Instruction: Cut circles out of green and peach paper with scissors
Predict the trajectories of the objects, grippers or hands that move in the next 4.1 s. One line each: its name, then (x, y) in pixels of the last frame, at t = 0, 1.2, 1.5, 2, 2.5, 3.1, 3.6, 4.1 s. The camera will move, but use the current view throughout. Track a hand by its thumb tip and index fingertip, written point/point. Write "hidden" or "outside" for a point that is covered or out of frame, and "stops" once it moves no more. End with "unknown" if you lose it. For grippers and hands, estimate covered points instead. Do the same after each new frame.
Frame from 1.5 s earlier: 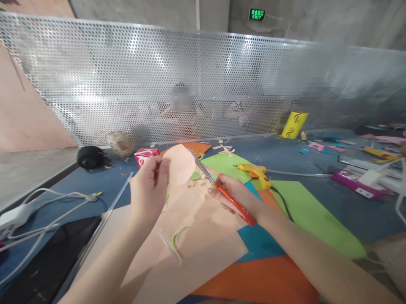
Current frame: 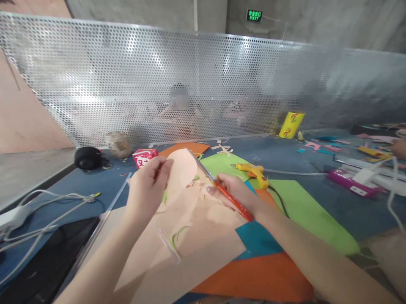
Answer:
red and yellow scissors: (220, 187) (218, 186) (219, 186) (220, 185) (220, 185) (217, 190) (220, 204) (214, 138)
peach paper circle: (181, 168) (177, 164) (181, 167) (179, 168) (175, 168) (169, 168) (163, 162) (177, 166)
curved peach paper offcut: hidden hidden hidden hidden hidden (197, 232) (207, 232) (202, 138)
left hand: (171, 161)/(171, 170) (173, 162)/(170, 169) (175, 163)/(173, 171) (174, 164)/(170, 169) (169, 163)/(166, 169) (167, 168)/(164, 165) (161, 162)/(160, 160) (168, 164)/(169, 163)
right hand: (202, 190)/(219, 191) (200, 190)/(221, 190) (200, 189)/(219, 190) (201, 191)/(220, 191) (202, 190)/(220, 190) (211, 200)/(219, 187) (224, 202)/(221, 201) (210, 140)/(213, 136)

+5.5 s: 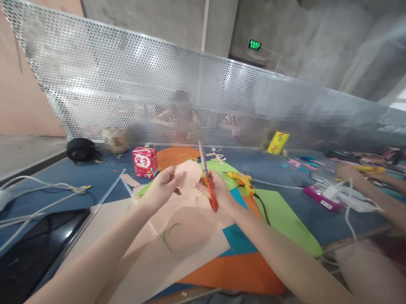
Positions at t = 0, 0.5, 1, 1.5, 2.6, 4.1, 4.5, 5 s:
red and yellow scissors: (207, 179) (209, 181) (208, 188) (209, 199) (209, 196) hidden (211, 199) (209, 197)
peach paper circle: (188, 175) (193, 190) (170, 164) (168, 170) (174, 176) (173, 176) (169, 175) (166, 170)
left hand: (190, 172)/(181, 181) (199, 200)/(184, 209) (175, 165)/(170, 172) (180, 168)/(173, 175) (186, 175)/(186, 184) (182, 176)/(183, 191) (179, 173)/(179, 189) (173, 167)/(173, 183)
right hand: (192, 183)/(204, 179) (192, 191)/(206, 178) (190, 194)/(204, 190) (188, 207)/(200, 199) (192, 203)/(199, 200) unknown

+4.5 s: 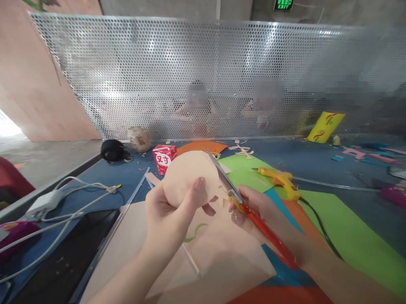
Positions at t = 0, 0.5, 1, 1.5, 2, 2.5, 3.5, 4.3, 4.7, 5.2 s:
red and yellow scissors: (246, 208) (244, 207) (245, 208) (244, 208) (245, 207) (243, 205) (244, 203) (245, 204) (245, 203) (245, 199)
peach paper circle: (191, 179) (187, 172) (191, 174) (188, 172) (193, 175) (192, 174) (192, 171) (196, 173) (195, 171) (194, 166)
left hand: (203, 176)/(205, 198) (195, 169)/(197, 189) (199, 170)/(199, 191) (197, 169)/(199, 188) (199, 172)/(203, 191) (199, 170)/(198, 192) (198, 169)/(196, 196) (199, 170)/(197, 197) (198, 169)/(196, 196) (197, 167)/(197, 186)
right hand: (221, 218)/(237, 213) (220, 214)/(237, 213) (222, 208)/(234, 211) (220, 214)/(235, 213) (221, 210)/(232, 211) (218, 210)/(233, 210) (219, 206)/(239, 208) (225, 204)/(233, 210) (219, 208)/(235, 210) (220, 205)/(238, 210)

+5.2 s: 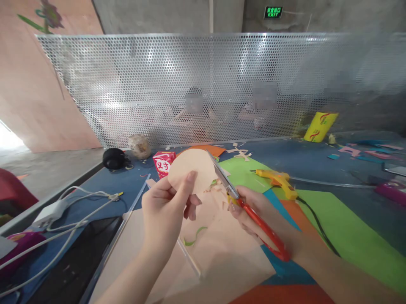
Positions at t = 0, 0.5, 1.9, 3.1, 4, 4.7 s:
peach paper circle: (192, 171) (194, 173) (197, 172) (194, 173) (185, 177) (189, 179)
left hand: (195, 172)/(195, 190) (196, 173)/(196, 190) (193, 171)/(192, 183) (191, 167)/(187, 180) (190, 167)/(187, 173) (194, 169)/(190, 178)
right hand: (218, 208)/(236, 211) (223, 200)/(235, 209) (220, 204)/(237, 206) (220, 203)/(239, 208) (218, 216)/(238, 215) (218, 212)/(238, 214)

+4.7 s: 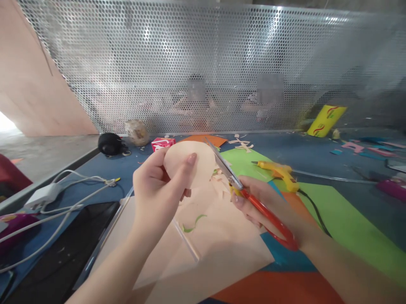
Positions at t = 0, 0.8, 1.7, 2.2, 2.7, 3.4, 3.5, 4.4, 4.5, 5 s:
red and yellow scissors: (246, 193) (243, 185) (244, 194) (244, 195) stops
peach paper circle: (190, 165) (184, 157) (190, 156) (197, 172) (188, 167) (188, 168) (188, 169) (189, 169) stops
left hand: (196, 154)/(191, 164) (192, 152)/(189, 153) (197, 156)/(187, 155) (204, 160)/(201, 164) (200, 157)/(192, 161) (201, 157)/(192, 162) (200, 156)/(192, 162) (203, 157)/(194, 163) (201, 155)/(195, 164) (202, 157)/(197, 170)
right hand: (220, 200)/(240, 202) (220, 191)/(240, 195) (220, 199)/(237, 204) (223, 201)/(238, 205) (223, 204)/(236, 207) stops

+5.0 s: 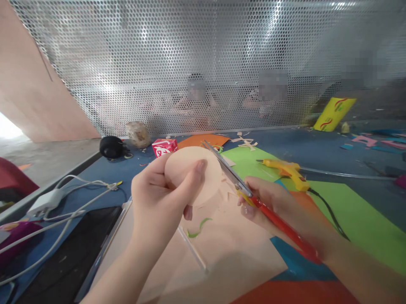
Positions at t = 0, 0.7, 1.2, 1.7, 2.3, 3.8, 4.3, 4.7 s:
right hand: (229, 208)/(250, 209) (232, 206)/(250, 209) (232, 207)/(250, 207) (232, 207)/(252, 209) (232, 209)/(250, 209) (229, 211)/(249, 210) (232, 212)/(255, 207) (234, 213)/(259, 205)

